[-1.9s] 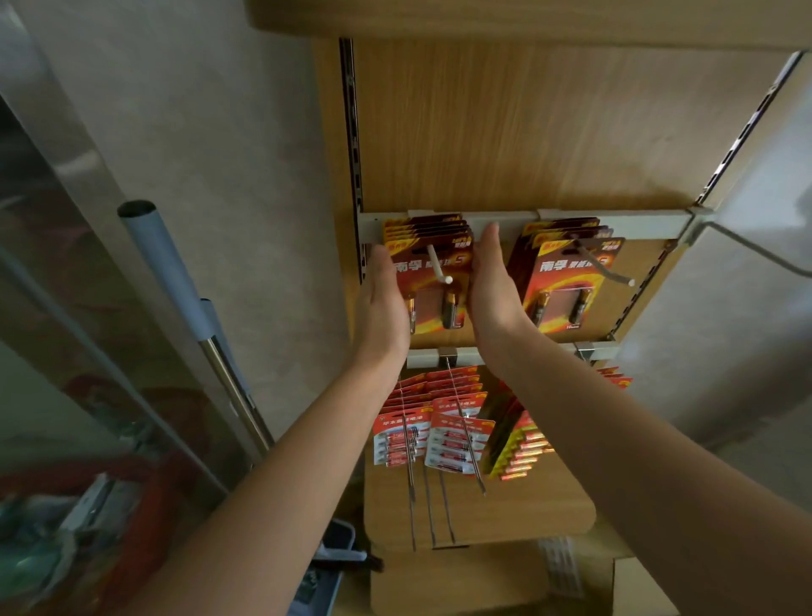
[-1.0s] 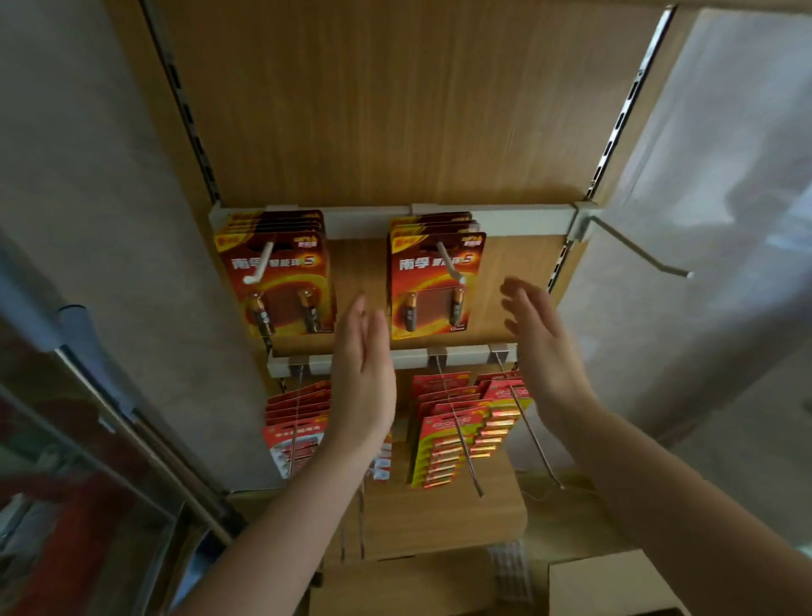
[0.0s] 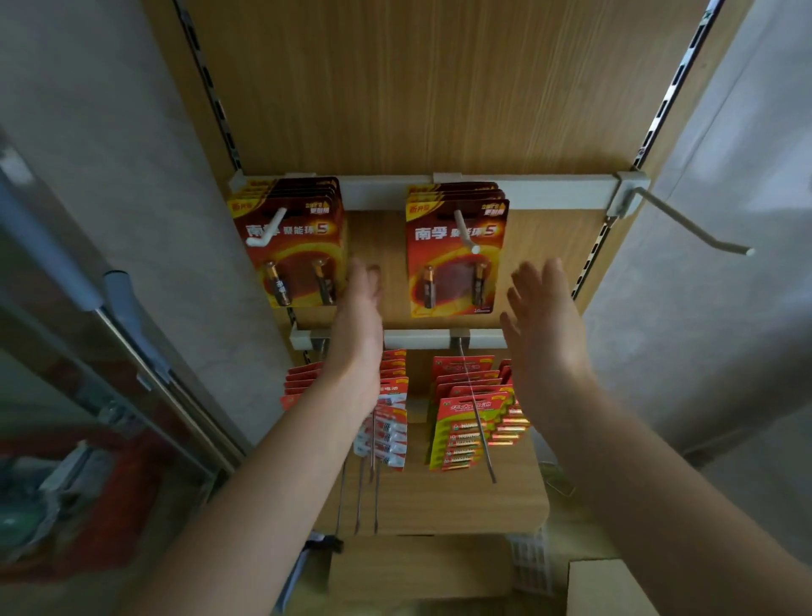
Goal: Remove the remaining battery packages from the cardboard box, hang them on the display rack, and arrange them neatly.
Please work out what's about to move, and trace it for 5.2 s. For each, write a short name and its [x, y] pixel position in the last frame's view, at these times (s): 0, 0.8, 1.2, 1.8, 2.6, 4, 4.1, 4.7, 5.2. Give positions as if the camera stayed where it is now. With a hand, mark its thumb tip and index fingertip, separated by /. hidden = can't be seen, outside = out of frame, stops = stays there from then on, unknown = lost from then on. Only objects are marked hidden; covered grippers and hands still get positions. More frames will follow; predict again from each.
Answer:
left hand: [358, 255]/[376, 259] [274, 386]/[306, 386] [274, 374]/[312, 383] [256, 402]/[259, 391] [308, 384]/[308, 365] [437, 379]/[423, 367] [446, 377]/[431, 364] [455, 378]/[431, 351] [508, 360]/[497, 336]
right hand: [546, 258]/[520, 262] [327, 411]/[323, 384] [319, 411]/[343, 373] [347, 424]/[329, 396] [391, 385]/[392, 383] [509, 399]/[484, 393] [511, 401]/[483, 392] [530, 404]/[506, 377] [579, 369]/[558, 378]

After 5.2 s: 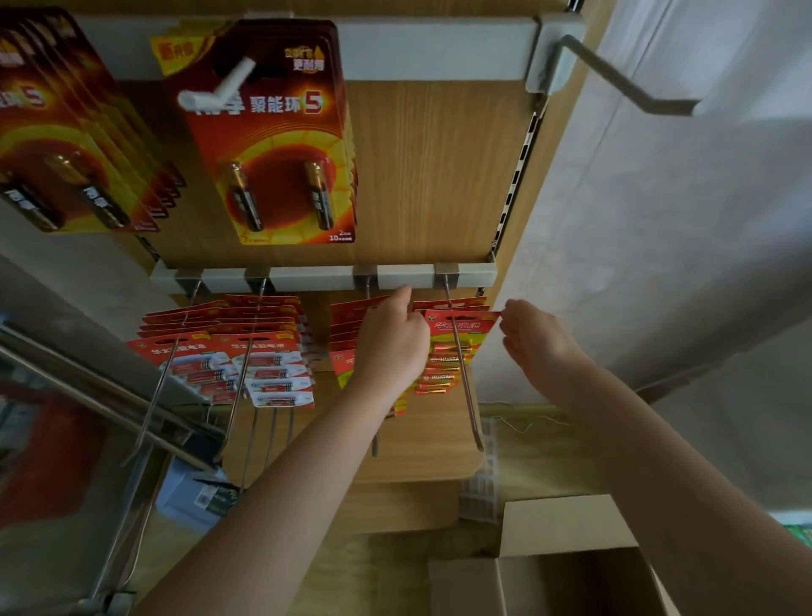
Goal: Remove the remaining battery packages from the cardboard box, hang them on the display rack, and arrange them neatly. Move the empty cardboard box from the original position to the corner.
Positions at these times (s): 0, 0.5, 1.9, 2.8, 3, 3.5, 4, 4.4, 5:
open brown cardboard box: [566, 579] [566, 579] [566, 579] [575, 612] outside outside outside hidden hidden
left hand: [412, 303]/[406, 273] [417, 314]/[421, 287] outside outside outside outside unknown
right hand: [503, 312]/[480, 323] [489, 301]/[471, 321] outside outside outside outside outside outside unknown

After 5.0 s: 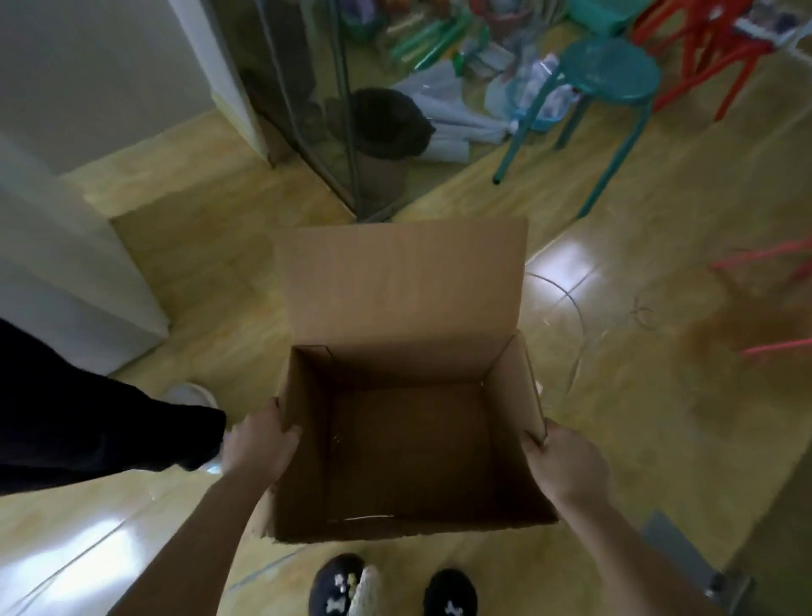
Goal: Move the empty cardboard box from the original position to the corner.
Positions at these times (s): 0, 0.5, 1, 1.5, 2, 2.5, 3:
open brown cardboard box: [409, 414] [280, 268] [212, 163] [130, 104] [100, 52] [117, 69] [136, 97]
left hand: [294, 418]/[284, 412] [187, 302]/[179, 306] [133, 207]/[124, 213] [68, 152]/[62, 161] [45, 88]/[41, 98] [68, 96]/[61, 99] [98, 122]/[87, 122]
right hand: [525, 421]/[531, 432] [377, 247]/[391, 255] [293, 144]/[305, 154] [203, 85]/[217, 92] [168, 41]/[182, 49] [176, 62]/[190, 67] [186, 85]/[199, 86]

